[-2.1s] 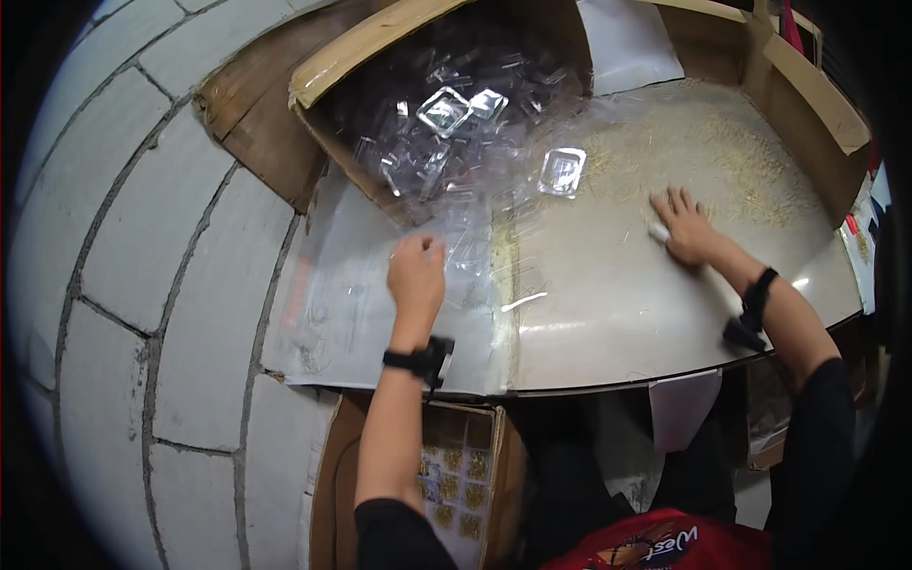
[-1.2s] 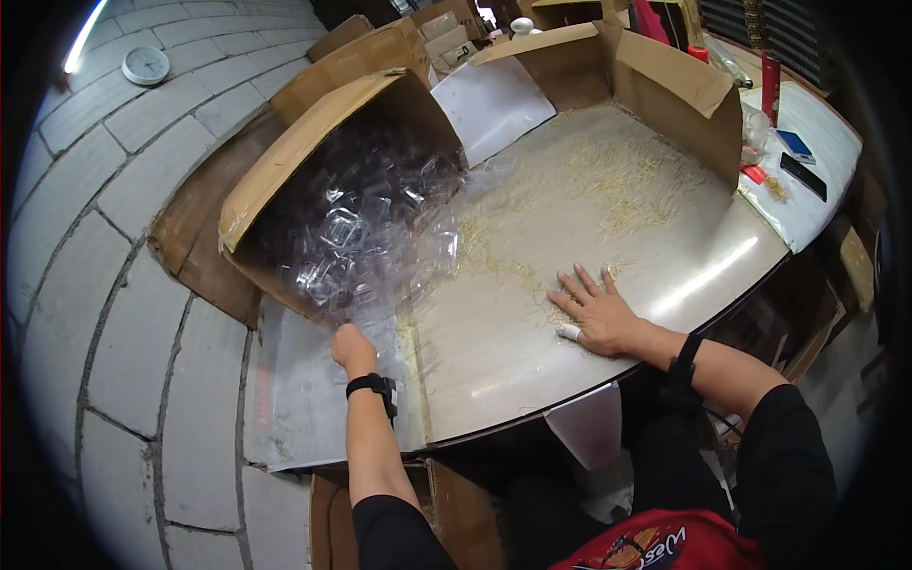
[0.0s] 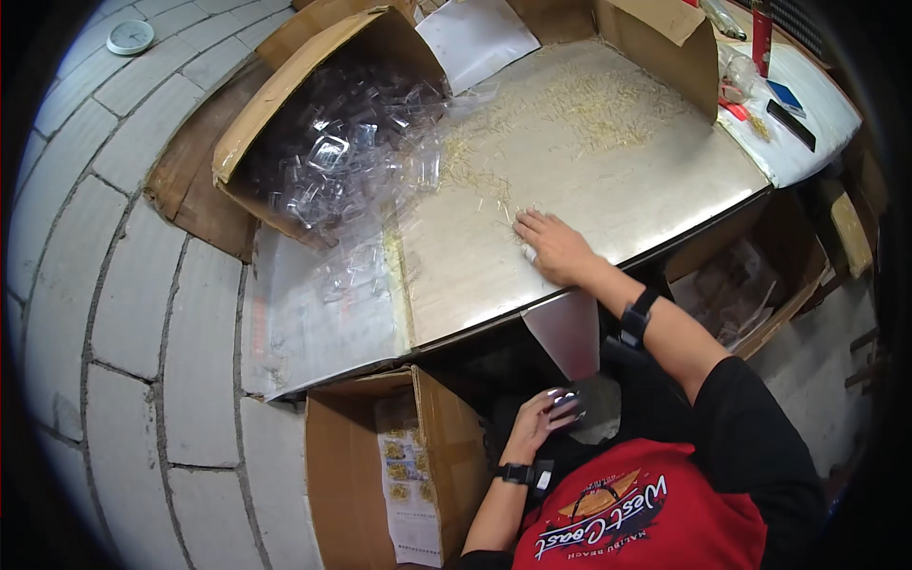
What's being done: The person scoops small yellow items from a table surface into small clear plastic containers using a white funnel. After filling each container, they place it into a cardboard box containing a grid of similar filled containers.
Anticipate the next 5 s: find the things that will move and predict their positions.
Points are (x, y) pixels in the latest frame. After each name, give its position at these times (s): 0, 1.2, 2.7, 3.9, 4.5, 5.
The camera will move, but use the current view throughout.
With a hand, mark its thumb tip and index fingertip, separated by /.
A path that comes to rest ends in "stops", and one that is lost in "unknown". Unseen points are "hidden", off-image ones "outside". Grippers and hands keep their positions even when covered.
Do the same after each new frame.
clear plastic container: (561, 406) (584, 404) (589, 403) (534, 404) (557, 402) (545, 399)
left hand: (552, 398)/(564, 389) (565, 383)/(583, 383) (570, 372)/(593, 375) (509, 398)/(522, 383) (535, 390)/(547, 380) (519, 389)/(539, 376)
right hand: (530, 251)/(519, 225) (595, 380)/(578, 371) (594, 379)/(580, 370) (573, 360)/(564, 354) (568, 383)/(578, 387) (572, 429)/(560, 418)

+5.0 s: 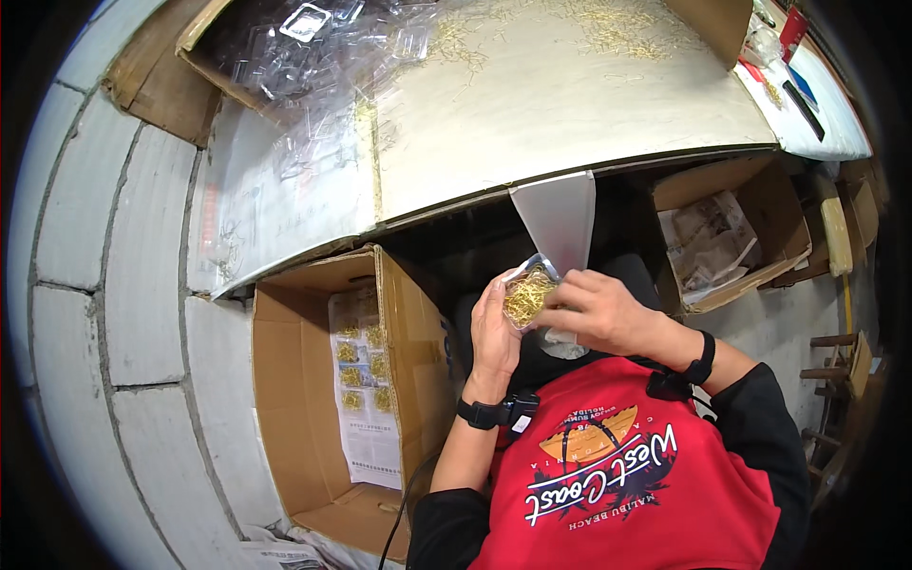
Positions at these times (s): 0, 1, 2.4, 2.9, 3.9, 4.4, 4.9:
clear plastic container: (529, 294) (536, 294) (305, 352) (427, 434) hidden hidden hidden
clear plastic container: hidden hidden hidden hidden hidden (357, 122) (418, 184)
clear plastic container: hidden hidden hidden hidden hidden (455, 70) (452, 94)
clear plastic container: hidden hidden hidden hidden hidden (402, 63) (406, 113)
bunch of small gold pins: hidden hidden hidden hidden (489, 44) (486, 67) (474, 75)
left hand: (497, 280)/(520, 268) (504, 281)/(523, 268) (280, 355)/(297, 341) (409, 438)/(413, 435) (303, 249)/(303, 240) (377, 140)/(370, 137) (395, 158)/(402, 157)
right hand: (558, 332)/(548, 317) (560, 310)/(556, 260) (576, 249)/(552, 226) (552, 268)/(516, 256) (492, 26)/(500, 7) (489, 105)/(481, 78) (473, 107)/(467, 80)

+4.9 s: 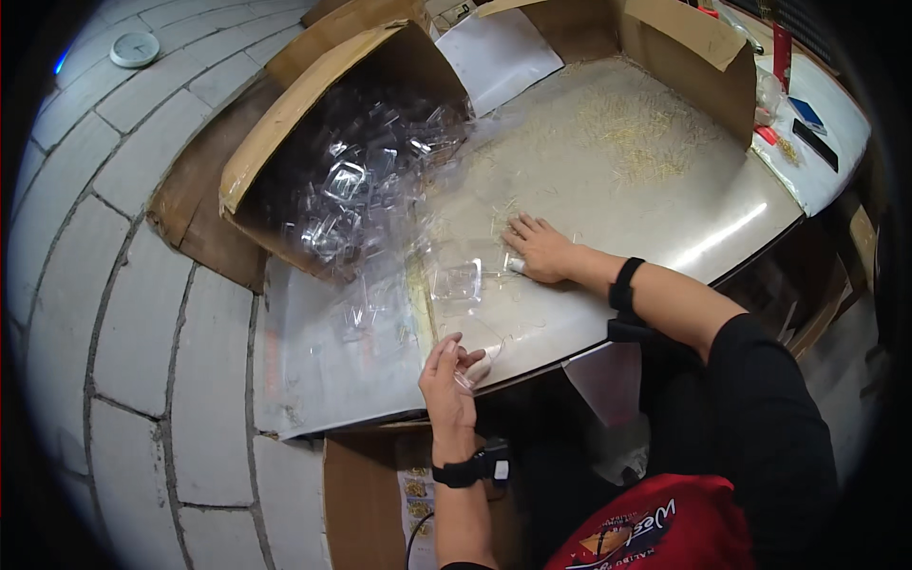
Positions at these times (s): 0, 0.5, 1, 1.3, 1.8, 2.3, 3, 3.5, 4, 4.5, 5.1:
clear plastic container: (475, 365) (589, 454) (623, 428) (623, 431) (614, 446) (615, 452) (618, 450) (613, 451) (617, 438) (628, 428) (622, 427)
clear plastic container: (493, 258) (525, 284) stops
bunch of small gold pins: (510, 228) (557, 268) (590, 302) (593, 301) (593, 301) (593, 301) (593, 301) (593, 301) (593, 301) (601, 322) (615, 416)
left hand: (450, 344)/(456, 338) (565, 437)/(582, 433) (592, 407)/(613, 404) (591, 408)/(613, 405) (590, 428)/(613, 429) (590, 429)/(615, 428) (589, 429)/(617, 429) (602, 436)/(611, 431) (592, 418)/(612, 417) (600, 411)/(622, 405) (596, 412)/(616, 406)
right hand: (514, 265)/(504, 235) (568, 271)/(554, 239) (610, 289)/(600, 259) (641, 332)/(631, 321) (663, 409)/(657, 403) (646, 448)/(637, 439) (650, 437)/(644, 431) (640, 406)/(635, 397) (604, 276)/(587, 260) (621, 305)/(601, 271) (617, 355)/(607, 327)

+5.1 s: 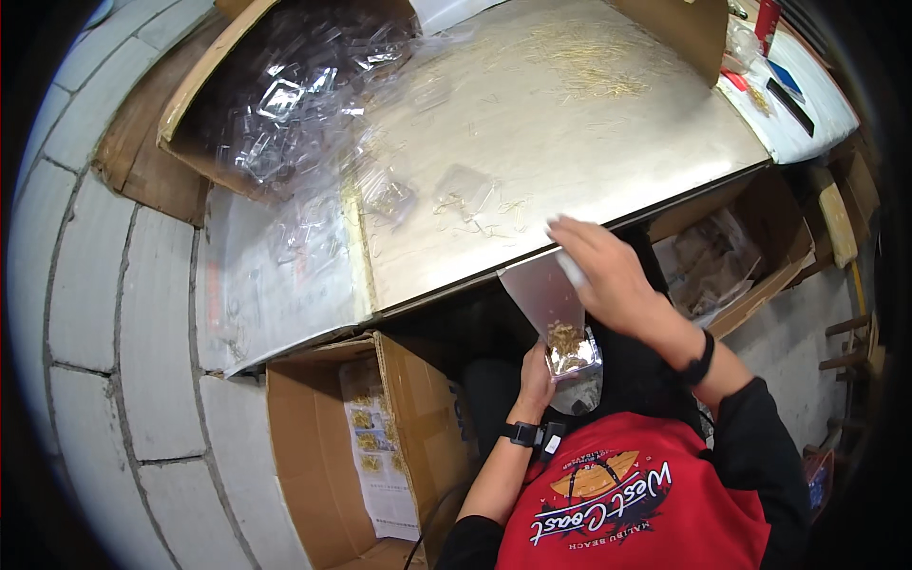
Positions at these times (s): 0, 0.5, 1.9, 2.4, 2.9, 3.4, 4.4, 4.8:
clear plastic container: (573, 353) (574, 361) (573, 369) (571, 367) (562, 366) (574, 351) (567, 368) (566, 372)
clear plastic container: (466, 191) (443, 204) (481, 190) stops
bunch of small gold pins: (566, 341) (572, 361) (570, 372) (567, 368) (560, 365) (573, 352) (564, 369) (564, 373)
left hand: (545, 334)/(567, 330) (547, 339)/(565, 338) (558, 358)/(568, 356) (552, 346)/(564, 345) (553, 351)/(557, 346) (550, 334)/(569, 330) (546, 339)/(571, 347) (545, 348)/(561, 348)
right hand: (567, 264)/(556, 233) (454, 235)/(435, 203) (488, 195)/(488, 153) (634, 184)/(629, 158) (567, 183)/(549, 159) (559, 281)/(547, 248) (624, 340)/(612, 325) (584, 349)/(577, 342)

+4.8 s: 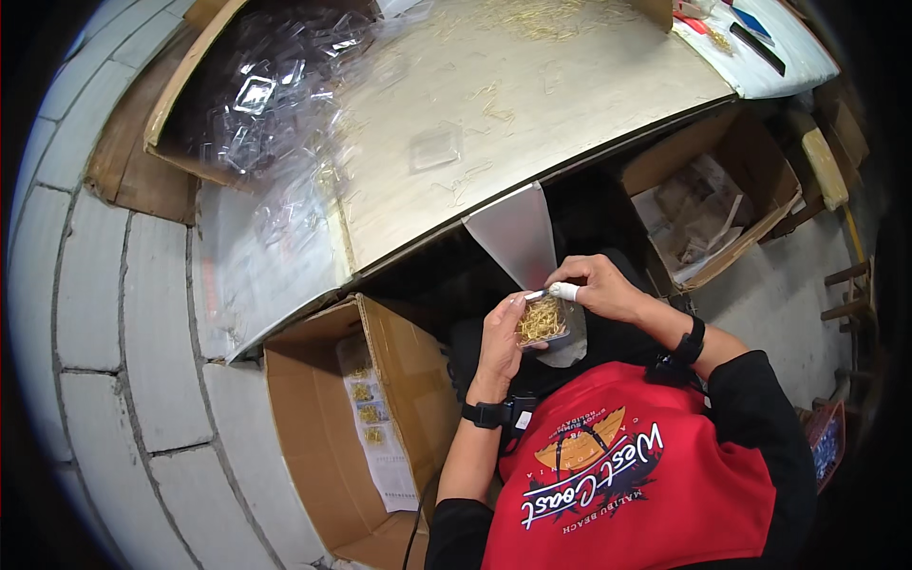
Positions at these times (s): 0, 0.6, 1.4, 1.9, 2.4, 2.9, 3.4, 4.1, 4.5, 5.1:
clear plastic container: (542, 318) (540, 305) (539, 303) (535, 304) (541, 298) (538, 296) (541, 299) (431, 310) (349, 442) hidden
bunch of small gold pins: (540, 319) (540, 305) (537, 304) (534, 306) (540, 300) (537, 297) (540, 299) (429, 313) (349, 442) hidden
left hand: (518, 296)/(535, 295) (518, 285)/(528, 279) (518, 289)/(522, 283) (511, 291)/(520, 285) (509, 291)/(527, 279) (511, 289)/(528, 277) (509, 291)/(530, 277) (376, 304)/(409, 291) (323, 444)/(333, 438) (420, 459)/(422, 458)
right hand: (556, 292)/(549, 286) (548, 283)/(540, 275) (556, 277)/(555, 271) (568, 266)/(564, 259) (564, 277)/(562, 277) (563, 302)/(553, 291) (553, 307)/(541, 258) (519, 298)/(488, 261) (552, 249)/(516, 231) (498, 296)/(451, 282)

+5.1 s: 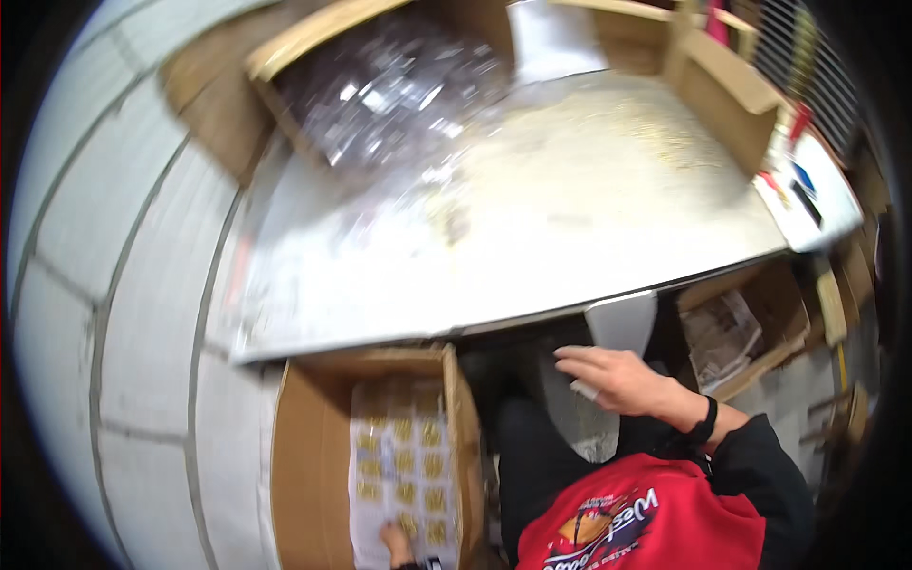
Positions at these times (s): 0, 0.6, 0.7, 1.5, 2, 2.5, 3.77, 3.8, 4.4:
clear plastic container: (570, 235) (570, 235) (573, 240) (555, 387) (603, 406) (603, 400) (592, 407) stops
left hand: (394, 519)/(396, 518) (557, 264)/(558, 217) (564, 260)/(567, 222) (524, 368)/(543, 364) (580, 370)/(604, 374) (577, 375)/(597, 380) (575, 390)/(587, 382) (576, 390)/(588, 383) (569, 383)/(587, 380)
right hand: (596, 385)/(564, 364) (656, 172)/(664, 153) (641, 183)/(648, 164) (610, 222)/(612, 192) (642, 313)/(631, 281) (656, 388)/(641, 367) (624, 397)/(617, 373) (626, 388)/(622, 362) (607, 391)/(599, 383)

